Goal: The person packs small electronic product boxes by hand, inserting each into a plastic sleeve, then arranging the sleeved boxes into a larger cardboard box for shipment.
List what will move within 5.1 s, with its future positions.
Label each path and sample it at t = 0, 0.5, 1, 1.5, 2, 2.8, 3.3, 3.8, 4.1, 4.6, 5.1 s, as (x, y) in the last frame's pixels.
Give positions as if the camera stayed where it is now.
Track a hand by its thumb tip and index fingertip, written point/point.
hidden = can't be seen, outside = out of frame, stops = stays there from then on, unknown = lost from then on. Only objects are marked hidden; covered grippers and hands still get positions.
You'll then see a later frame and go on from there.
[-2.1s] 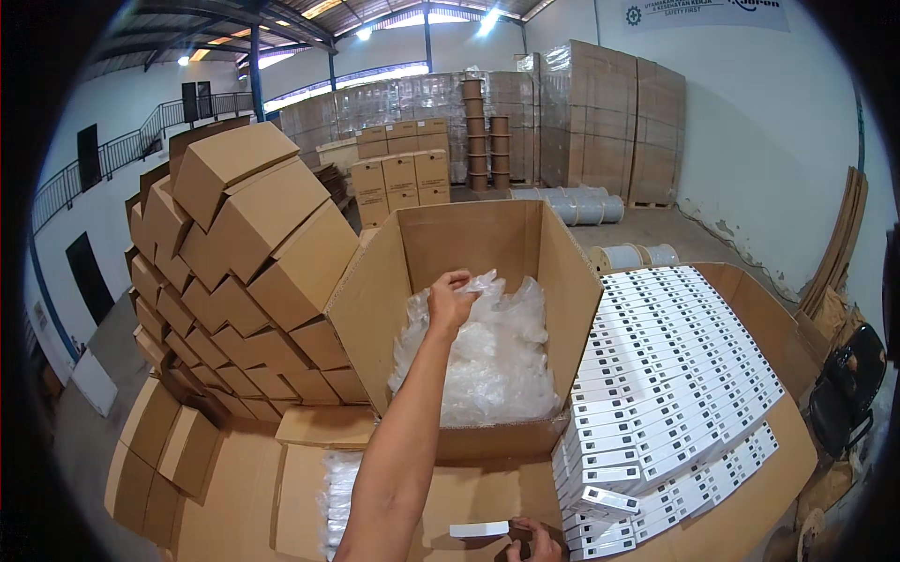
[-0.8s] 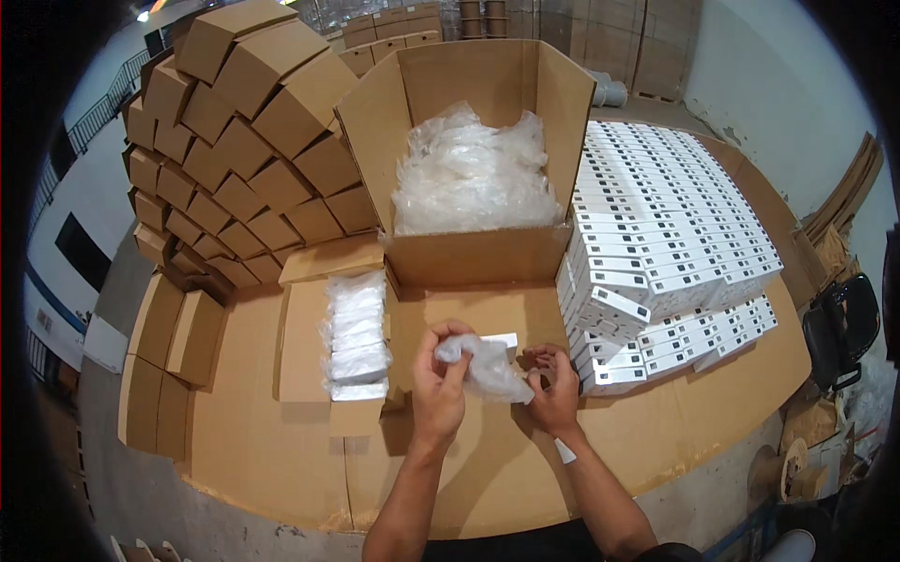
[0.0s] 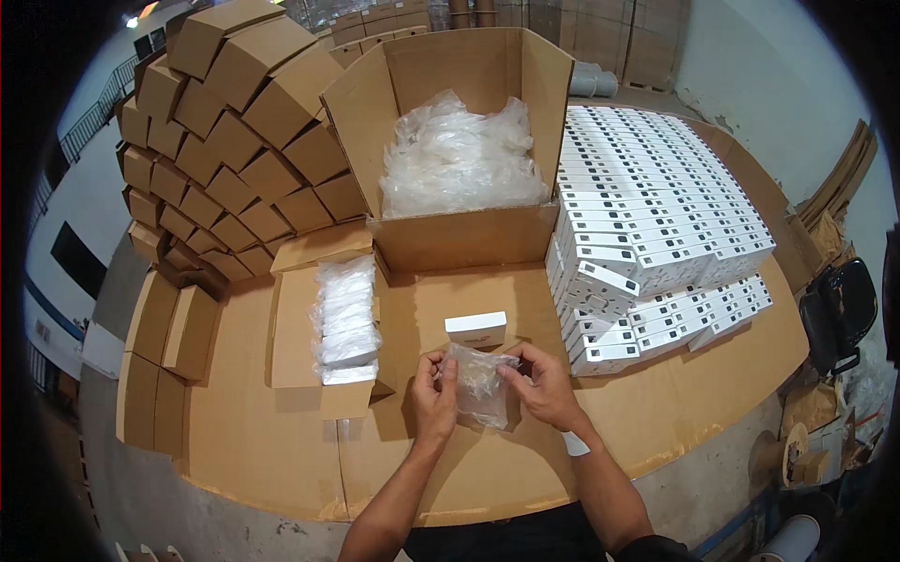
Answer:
left hand: (455, 360)/(454, 357) (459, 362)/(463, 368) (431, 352)/(436, 362) (460, 366)/(451, 360) (454, 372)/(439, 352) (472, 376)/(470, 381) (466, 373)/(470, 377) (435, 358)/(445, 370) (471, 373)/(450, 362) (479, 381)/(452, 363) (476, 381)/(454, 362)
right hand: (503, 369)/(503, 363) (511, 359)/(509, 355) (503, 376)/(502, 352) (514, 353)/(514, 361) (538, 338)/(530, 353) (531, 342)/(518, 352) (528, 347)/(517, 365) (500, 359)/(503, 374) (511, 357)/(513, 367) (494, 379)/(495, 362) (495, 383)/(495, 374)

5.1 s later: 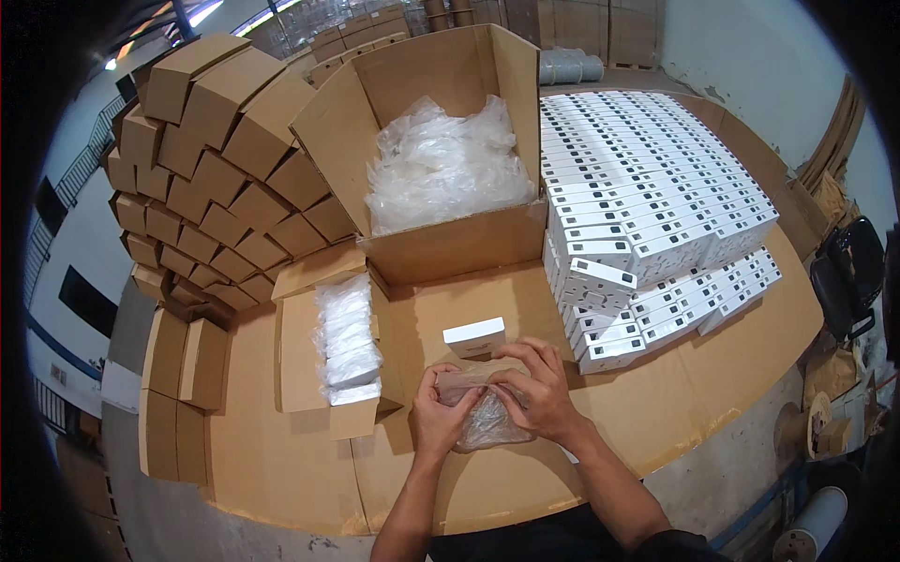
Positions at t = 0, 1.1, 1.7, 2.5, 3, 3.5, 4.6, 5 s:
clear plastic sleeve: (485, 407) (472, 399) (477, 394) (477, 380) (478, 380) (478, 383) (484, 388) (481, 389)
small white product box: (474, 337) (474, 337) (474, 337) (474, 337) (477, 329) (493, 306) (484, 354) (483, 360)
left hand: (483, 388)/(460, 370) (502, 406)/(482, 375) (501, 412)/(485, 381) (492, 402)/(473, 376) (493, 402)/(472, 375) (495, 403)/(477, 379) (494, 402)/(475, 373) (480, 387)/(469, 366)
right hand: (501, 389)/(499, 380) (492, 393)/(479, 385) (488, 396)/(477, 380) (527, 331)/(505, 312) (518, 337)/(508, 317) (534, 327)/(547, 309) (521, 339)/(526, 325) (516, 342)/(520, 332)

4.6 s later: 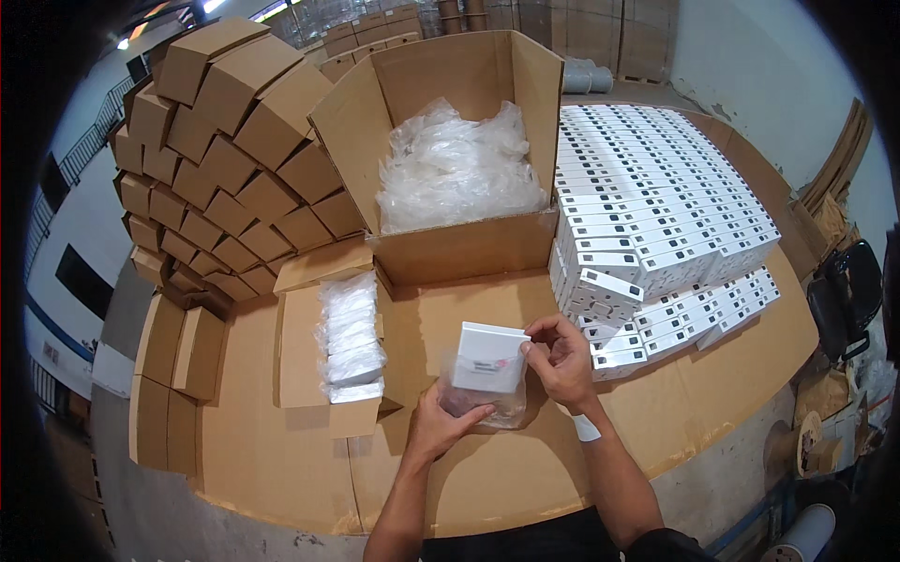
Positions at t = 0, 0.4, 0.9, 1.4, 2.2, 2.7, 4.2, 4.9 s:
clear plastic sleeve: (485, 392) (482, 393) (473, 390) (476, 385) (473, 377) stops
small white product box: (489, 358) (487, 364) (471, 357) (475, 376) stops
left hand: (494, 407)/(476, 376) (482, 391)/(471, 369) (458, 373)/(457, 362) (437, 368)/(456, 368) (433, 370)/(452, 354) (473, 375)/(461, 354) (457, 360)/(448, 362) (467, 381)/(438, 370)
right hand: (525, 345)/(531, 332) (521, 348)/(525, 338) (500, 378)/(499, 329) (501, 371)/(499, 348) (507, 362)/(506, 357) (503, 371)/(497, 348) (500, 378)/(491, 358) (501, 377)/(496, 360)

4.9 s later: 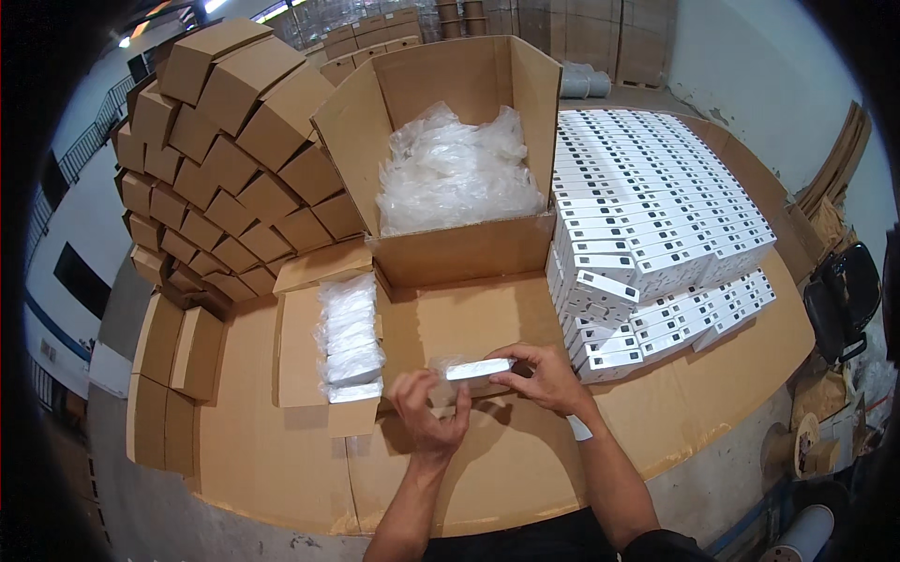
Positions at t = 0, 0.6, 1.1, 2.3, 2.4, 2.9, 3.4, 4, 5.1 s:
clear plastic sleeve: (471, 377) (479, 378) (474, 381) (376, 366) (377, 366) (361, 380) (363, 383) (365, 390) (372, 389)
small white product box: (478, 375) (482, 376) (475, 381) (385, 368) (386, 368) (372, 379) (366, 383) (366, 391) (372, 390)
left hand: (464, 382)/(437, 370) (474, 382)/(466, 365) (470, 387)/(453, 367) (473, 473)/(458, 443) (473, 472)/(458, 442) (472, 473)/(458, 442) (475, 473)/(461, 443) (480, 474)/(462, 449) (421, 406)/(351, 405)
right hand: (498, 378)/(494, 361) (499, 377)/(493, 356) (500, 379)/(492, 354) (419, 370)/(405, 346) (420, 368)/(403, 346) (404, 383)/(361, 367) (400, 389)/(353, 373) (387, 437)/(360, 382) (447, 406)/(431, 338)

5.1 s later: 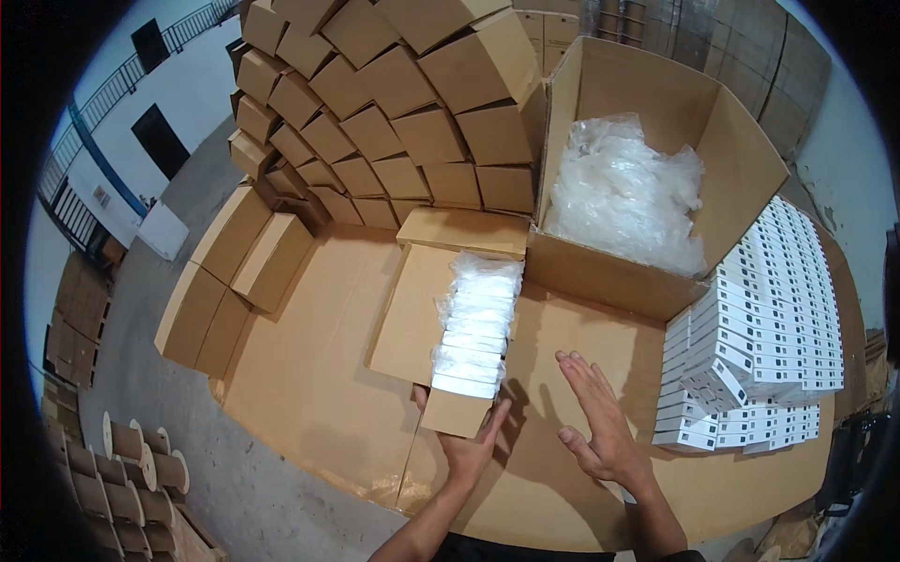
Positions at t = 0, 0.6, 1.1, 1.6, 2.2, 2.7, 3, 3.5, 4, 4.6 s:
clear plastic sleeve: (465, 371) (460, 367) (460, 417) (499, 440) (501, 438) hidden hidden hidden hidden hidden
small white product box: (465, 372) (460, 368) (459, 418) (498, 441) (501, 439) hidden hidden hidden hidden hidden
brown cardboard carton with hinged lid: (471, 334) (472, 336) (495, 394) (569, 465) (571, 464) (579, 471) (583, 476) stops
left hand: (508, 406)/(437, 379) (506, 368)/(431, 363) (485, 434)/(459, 409) (505, 474)/(483, 380) (498, 478)/(497, 409) (508, 481)/(492, 417) (511, 495)/(504, 430) (518, 491)/(496, 421) (498, 484)/(498, 448) (498, 479)/(492, 462)
right hand: (556, 432)/(569, 361) (564, 461)/(576, 406) (573, 478)/(604, 421) (592, 499)/(644, 445) (587, 489)/(638, 456) (591, 491)/(626, 477) (593, 491)/(623, 479) (593, 491)/(626, 465) (564, 506)/(575, 497) (590, 503)/(614, 498)

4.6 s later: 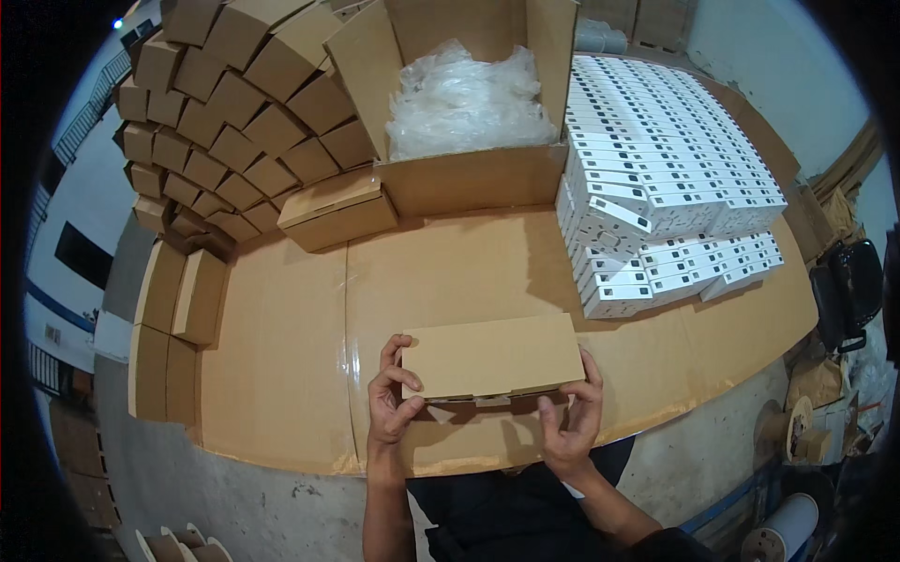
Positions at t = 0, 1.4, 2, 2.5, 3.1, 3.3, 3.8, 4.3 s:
brown cardboard carton with hinged lid: (491, 361) (487, 363) (488, 361) (486, 359) (490, 356) (486, 359) (448, 329) (245, 328)
left hand: (429, 404)/(418, 390) (486, 412)/(465, 397) (491, 410)/(476, 395) (486, 401)/(475, 392) (470, 400)/(458, 390) (461, 401)/(433, 357) (428, 386)/(383, 337) (259, 375)/(211, 369)
right hand: (539, 401)/(560, 386) (508, 412)/(505, 394) (511, 407)/(510, 395) (510, 401)/(512, 393) (554, 389)/(561, 382) (568, 387)/(573, 368) (609, 370)/(609, 350) (602, 369)/(612, 349)

